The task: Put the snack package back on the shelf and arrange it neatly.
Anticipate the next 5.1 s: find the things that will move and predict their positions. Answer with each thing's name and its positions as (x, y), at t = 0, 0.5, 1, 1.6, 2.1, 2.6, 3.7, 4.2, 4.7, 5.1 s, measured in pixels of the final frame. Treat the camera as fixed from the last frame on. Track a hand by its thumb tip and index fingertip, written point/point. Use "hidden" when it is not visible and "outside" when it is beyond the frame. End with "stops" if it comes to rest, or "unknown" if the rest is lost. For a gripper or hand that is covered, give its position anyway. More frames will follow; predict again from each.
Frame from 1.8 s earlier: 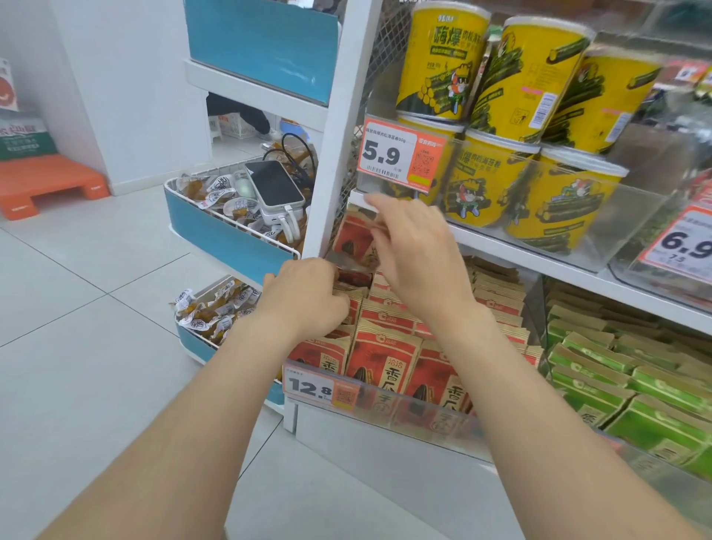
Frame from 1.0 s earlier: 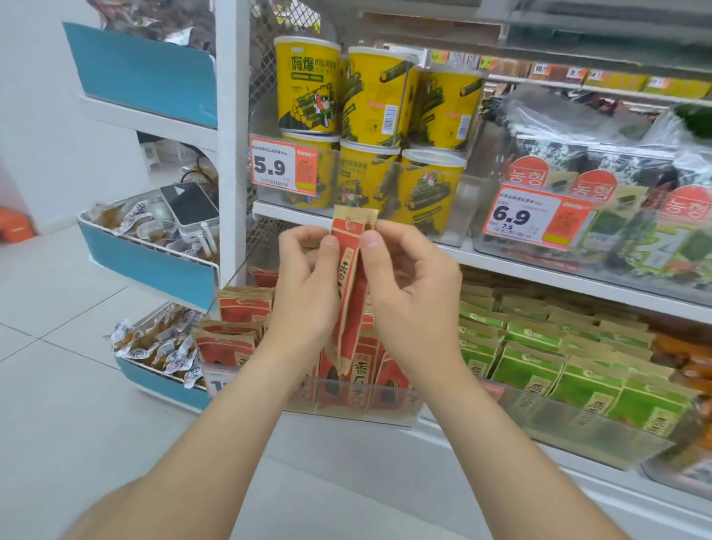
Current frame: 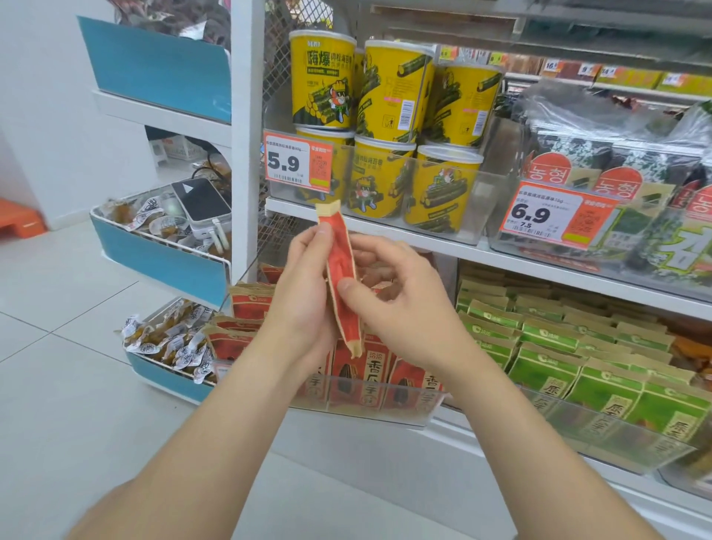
red and tan sunflower seed packet: (340, 278) (367, 228) (370, 234) (354, 225) (357, 250) (319, 239) (310, 249) (331, 253) (327, 243) (314, 254)
left hand: (328, 227)/(342, 231) (360, 257)/(365, 221) (357, 265)/(364, 230) (339, 250)/(357, 225) (349, 272)/(328, 245) (310, 235)/(334, 242) (310, 235)/(323, 248) (333, 245)/(335, 249) (325, 226)/(324, 248) (306, 240)/(291, 237)
right hand: (346, 279)/(341, 239) (375, 252)/(366, 268) (376, 248)/(366, 280) (360, 280)/(350, 285) (351, 300)/(347, 297) (364, 292)/(352, 295) (348, 278)/(367, 264) (322, 321)/(354, 246) (345, 302)/(338, 268) (352, 300)/(336, 278)

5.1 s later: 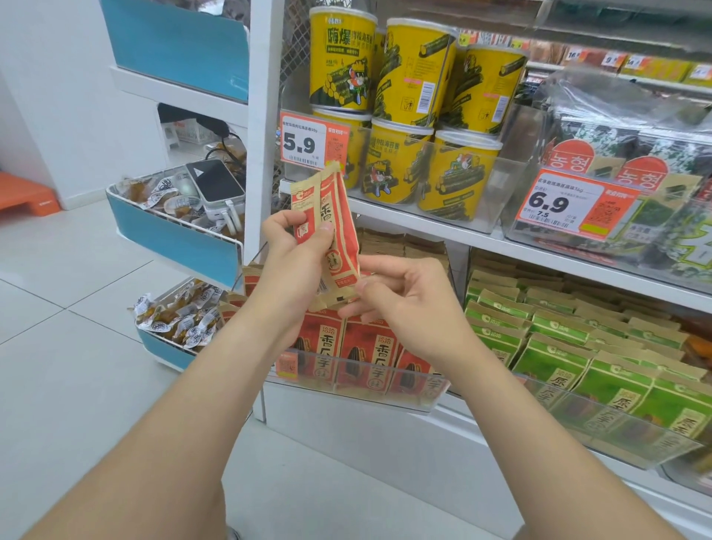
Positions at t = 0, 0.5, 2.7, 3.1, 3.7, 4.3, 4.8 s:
red and tan sunflower seed packet: (328, 236) (353, 247) (360, 296) (371, 307) (381, 258) (338, 231) (334, 218)
left hand: (320, 222)/(305, 219) (345, 205)/(356, 231) (363, 238)/(365, 262) (360, 231)/(364, 249) (346, 231)/(355, 259) (294, 195)/(309, 207) (261, 246)/(271, 234)
right hand: (364, 283)/(349, 261) (363, 264)/(354, 288) (382, 234)/(383, 240) (397, 238)/(391, 246) (440, 228)/(438, 230) (354, 255)/(365, 238) (341, 226)/(357, 213)

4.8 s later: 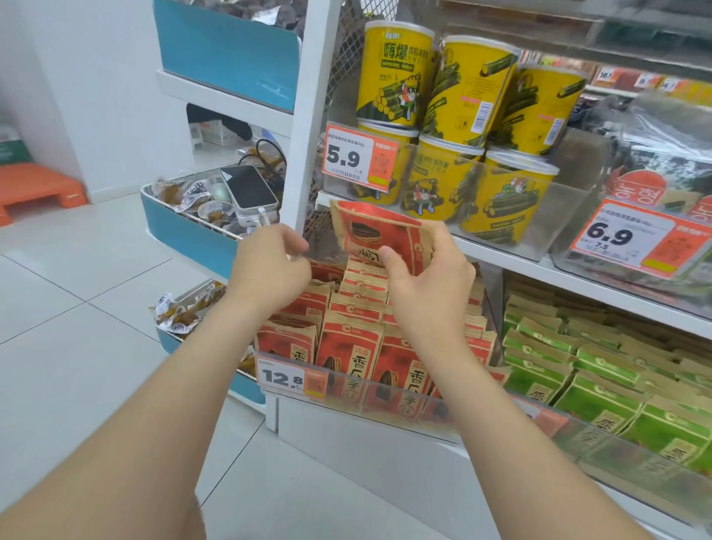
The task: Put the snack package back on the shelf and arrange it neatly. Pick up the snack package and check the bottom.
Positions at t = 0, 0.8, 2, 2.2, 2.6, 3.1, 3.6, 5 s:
red and tan sunflower seed packet: (380, 237) (308, 253) (331, 252) stops
red and tan sunflower seed packet: (345, 360) (345, 360) (350, 361) (353, 352) (376, 291) (414, 298) (408, 372) (411, 375)
left hand: (298, 259)/(308, 247) (287, 298)/(305, 280) (342, 328)/(350, 330) (350, 312)/(354, 321) (360, 253)/(372, 240) (405, 261)/(412, 244) (406, 313)/(449, 327) (412, 369)/(415, 359)
right hand: (385, 245)/(402, 232) (331, 254)/(325, 242) (382, 346)/(363, 315) (390, 331)/(381, 313) (398, 285)/(399, 263) (458, 254)/(459, 250) (441, 345)/(420, 305) (442, 413)/(437, 386)

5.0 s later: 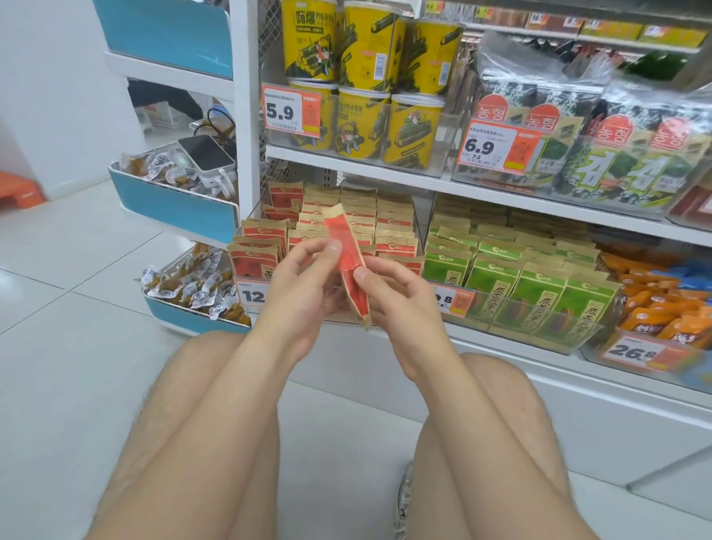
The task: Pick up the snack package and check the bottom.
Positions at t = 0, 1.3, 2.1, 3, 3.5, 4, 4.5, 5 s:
red and tan sunflower seed packet: (348, 265) (358, 251) (356, 251) (366, 261) (374, 256) (374, 262) (361, 283) (364, 301)
left hand: (339, 248)/(343, 245) (349, 285)/(361, 247) (336, 255)/(342, 251) (373, 289)/(378, 269) (371, 286)/(372, 241) (365, 292)/(378, 254) (369, 271)/(345, 253) (370, 269)/(356, 275)
right hand: (362, 273)/(360, 261) (373, 275)/(372, 284) (381, 265)/(369, 266) (375, 282)/(370, 276) (383, 272)/(379, 266) (390, 274)/(383, 271) (368, 306)/(359, 273) (378, 279)/(367, 297)

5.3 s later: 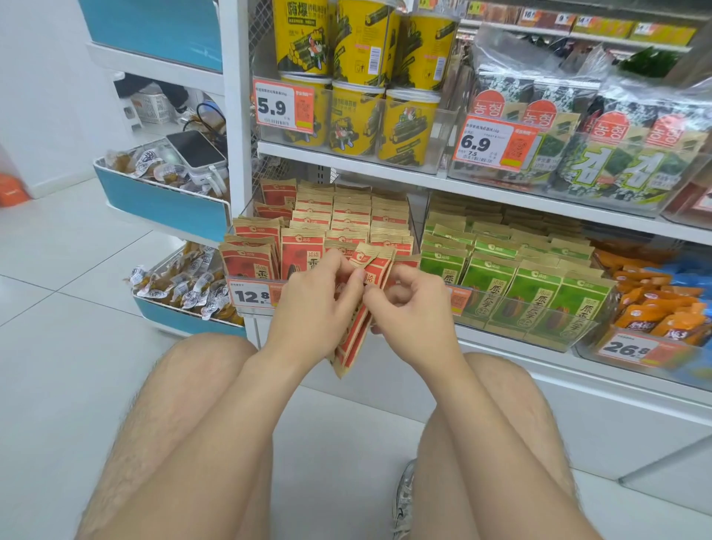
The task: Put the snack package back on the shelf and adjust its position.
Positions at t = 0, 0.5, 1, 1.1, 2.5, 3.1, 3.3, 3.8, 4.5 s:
red and tan sunflower seed packet: (359, 308) (364, 306) (362, 306) (365, 305) (340, 254) (370, 242) (371, 242) (364, 246) (354, 298)
left hand: (363, 268)/(352, 281) (353, 268)/(359, 266) (375, 273)/(372, 254) (382, 282)/(377, 257) (327, 242)/(338, 243) (371, 279)/(363, 238) (371, 279)/(362, 238) (360, 265)/(366, 255) (342, 260)/(355, 266)
right hand: (369, 282)/(364, 286) (384, 276)/(366, 280) (386, 265)/(373, 263) (389, 265)/(380, 260) (359, 280)/(361, 271) (388, 264)/(377, 278) (388, 265)/(378, 278) (348, 293)/(365, 279) (382, 271)/(381, 269)

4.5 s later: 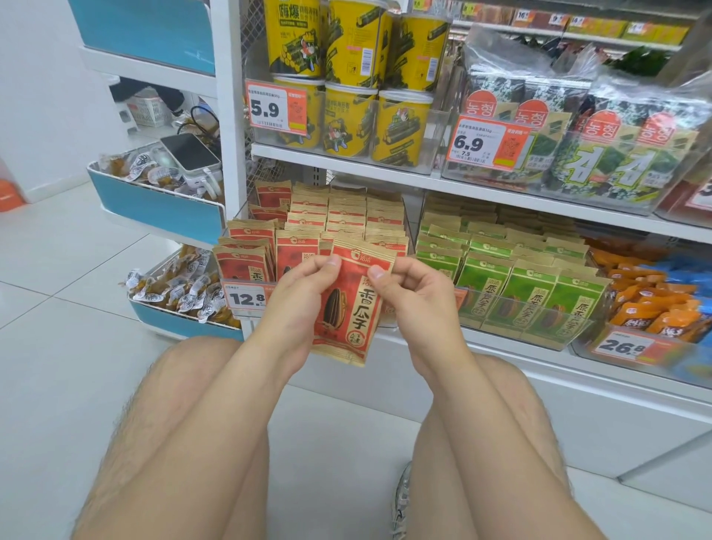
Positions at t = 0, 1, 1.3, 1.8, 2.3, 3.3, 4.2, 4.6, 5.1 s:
red and tan sunflower seed packet: (348, 299) (354, 307) (348, 305) (345, 267) (376, 242) (365, 285) (364, 270) (360, 269) (350, 259)
left hand: (335, 261)/(349, 267) (353, 255)/(368, 262) (349, 247)/(358, 267) (344, 256)/(340, 240) (364, 283)/(366, 243) (344, 259)/(363, 261) (343, 258)/(361, 280) (345, 264)/(353, 278) (333, 252)/(347, 259)
right hand: (376, 272)/(375, 270) (373, 275)/(369, 276) (363, 278)/(358, 268) (352, 276)/(341, 252) (385, 261)/(374, 274) (387, 270)/(376, 263) (381, 259)/(378, 269) (388, 269)/(376, 275) (384, 268)/(379, 282)

